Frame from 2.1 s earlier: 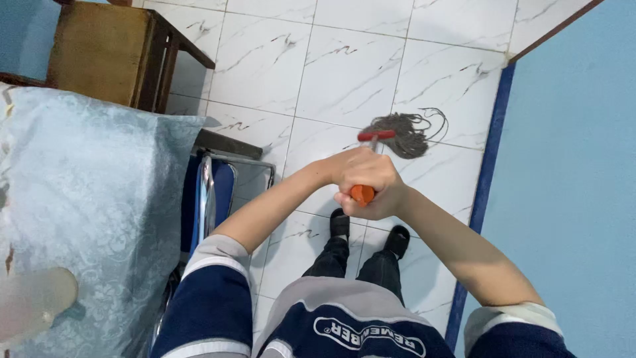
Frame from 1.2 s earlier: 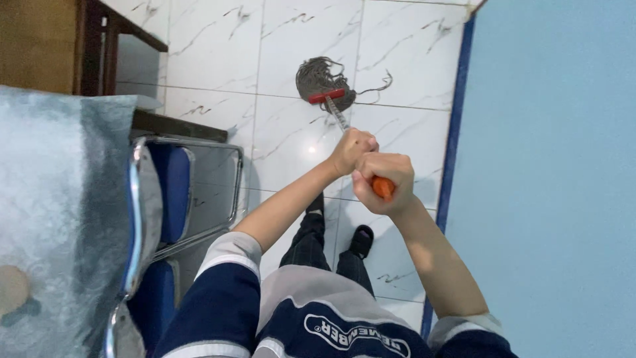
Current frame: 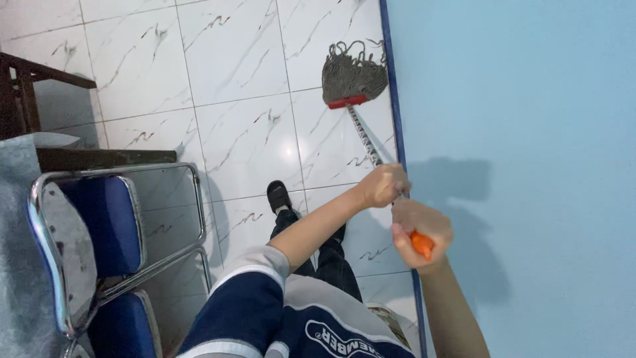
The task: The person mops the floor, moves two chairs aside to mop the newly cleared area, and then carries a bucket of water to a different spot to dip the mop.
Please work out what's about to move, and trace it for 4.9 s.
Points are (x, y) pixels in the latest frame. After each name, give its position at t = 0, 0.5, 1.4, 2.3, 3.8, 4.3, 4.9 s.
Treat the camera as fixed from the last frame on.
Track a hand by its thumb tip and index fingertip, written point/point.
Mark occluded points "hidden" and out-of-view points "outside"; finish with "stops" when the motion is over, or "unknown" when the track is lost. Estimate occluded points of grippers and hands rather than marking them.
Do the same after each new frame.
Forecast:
string mop with patterned handle and orange tip: (368, 145) (371, 106) (233, 176) (132, 178) (441, 274) (476, 333) (524, 240)
left hand: (399, 184)/(403, 192) (399, 136)/(402, 148) (301, 160)/(303, 180) (207, 182)/(211, 186) (478, 275)/(477, 253) (561, 324)/(541, 294) (523, 236)/(503, 218)
right hand: (396, 224)/(406, 237) (397, 166)/(405, 178) (290, 214)/(307, 208) (167, 222)/(178, 225) (528, 340)/(548, 356) outside (573, 247)/(573, 257)

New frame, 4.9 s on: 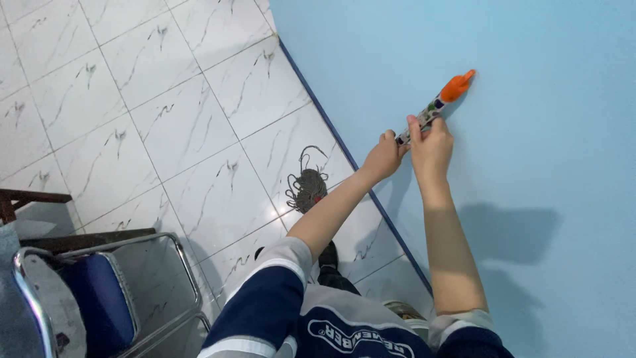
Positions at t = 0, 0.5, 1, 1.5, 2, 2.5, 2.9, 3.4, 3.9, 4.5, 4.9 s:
string mop with patterned handle and orange tip: (399, 140) (393, 155) (333, 209) stops
blue folding chair with chrome frame: (99, 303) (99, 303) (99, 303) (99, 303) (100, 291) (137, 282) (173, 271) (210, 236) (207, 185) (191, 156) (173, 151)
left hand: (409, 144)/(392, 140) (395, 156)/(379, 144) (237, 209)/(236, 206) outside outside outside/(157, 356) (222, 309)/(234, 313) (268, 263)/(280, 267) (235, 244)/(246, 251) (175, 214)/(188, 226) (130, 219)/(145, 224)
right hand: (408, 118)/(420, 128) (398, 146)/(422, 154) (270, 209)/(276, 196) (120, 315)/(118, 292) (46, 331)/(63, 314) (119, 307)/(124, 302) (204, 259)/(206, 256) (252, 208)/(252, 203) (256, 190)/(260, 184) (205, 165)/(212, 165) (153, 174)/(161, 172)

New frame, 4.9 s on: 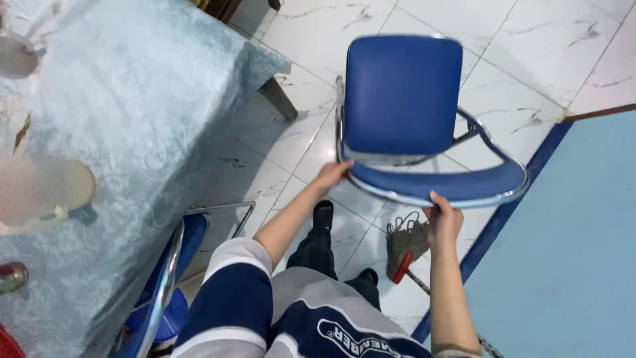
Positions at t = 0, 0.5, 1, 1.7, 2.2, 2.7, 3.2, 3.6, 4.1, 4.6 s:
blue folding chair with chrome frame: (407, 114) (410, 31) (393, 22) stops
blue folding chair with chrome frame: (174, 264) (174, 264) (174, 264) (174, 264) (174, 264) (194, 262) (226, 252) (293, 225) (430, 200) (515, 162)
left hand: (352, 160)/(351, 172) (307, 79)/(312, 81) (292, 141)/(297, 140) (243, 291)/(247, 283) (146, 357)/(153, 347) outside/(146, 355) (187, 356)/(194, 356) (260, 335)/(263, 339) (382, 249)/(378, 253) (495, 190)/(490, 184)
right hand: (436, 193)/(437, 192) (403, 25)/(403, 43) (364, 141)/(367, 146) (331, 261)/(331, 258) (191, 312)/(204, 286) (179, 294)/(189, 289) (253, 310)/(261, 306) (358, 307)/(360, 304) (501, 308)/(487, 302) (570, 254)/(553, 251)

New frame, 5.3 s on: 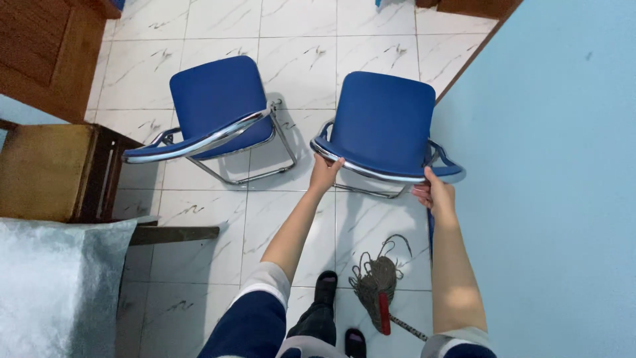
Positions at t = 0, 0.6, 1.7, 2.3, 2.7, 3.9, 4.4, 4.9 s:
string mop with patterned handle and orange tip: (419, 335) (419, 335) outside outside outside (250, 331) (229, 312) (246, 325)
blue folding chair with chrome frame: (383, 129) (364, 174) stops
left hand: (344, 158)/(329, 153) (394, 271)/(389, 274) outside (348, 349)/(350, 354) outside (273, 331)/(276, 332) (236, 319)/(243, 313) (266, 321)/(272, 324)
right hand: (427, 167)/(420, 180) (485, 323)/(478, 317) outside outside outside outside outside outside

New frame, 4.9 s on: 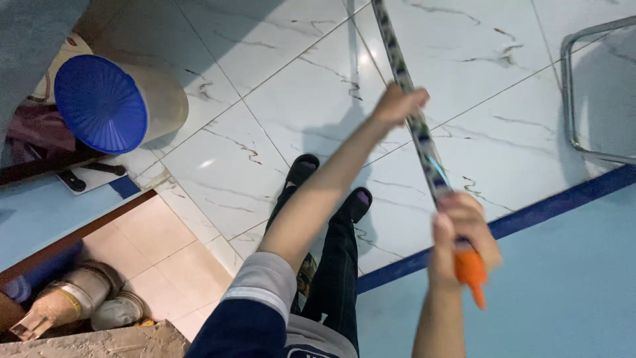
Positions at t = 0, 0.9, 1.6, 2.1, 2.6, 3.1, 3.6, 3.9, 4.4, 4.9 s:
string mop with patterned handle and orange tip: (399, 68) (397, 45) (403, 74) (407, 84) (412, 81) (413, 65) (431, 84) (392, 40) outside outside
left hand: (425, 96)/(420, 107) (423, 68)/(420, 65) (427, 125)/(424, 135) (433, 126)/(430, 140) (440, 106)/(437, 122) (434, 88)/(430, 97) (463, 112)/(451, 122) (409, 53)/(403, 65) outside/(331, 5) outside/(339, 9)
right hand: (441, 216)/(442, 229) (466, 196)/(459, 191) (452, 218)/(445, 228) (467, 235)/(459, 244) (482, 193)/(478, 212) (473, 187)/(461, 196) (533, 228)/(521, 237) (443, 141)/(437, 151) outside (365, 21)/(368, 31)

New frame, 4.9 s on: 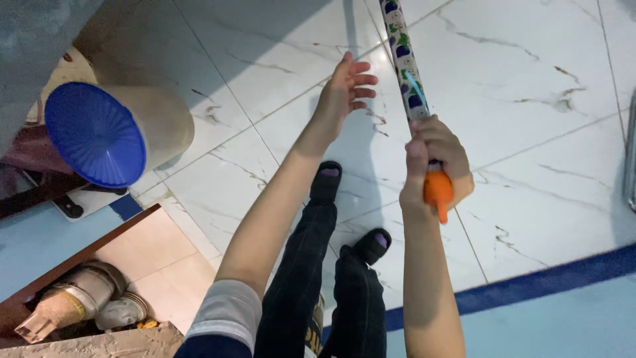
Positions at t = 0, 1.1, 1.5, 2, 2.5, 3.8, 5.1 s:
string mop with patterned handle and orange tip: (399, 42) (412, 2) (399, 36) (404, 11) (395, 29) (470, 153) (278, 106)
left hand: (351, 60)/(372, 70) outside (433, 65)/(428, 54) (365, 9)/(376, 8) (422, 54)/(412, 50) (456, 86)/(461, 83) (262, 68)/(278, 76)
right hand: (418, 140)/(420, 150) outside (429, 166)/(428, 173) outside/(387, 1) (409, 139)/(410, 144) outside/(524, 350) (313, 185)/(327, 197)

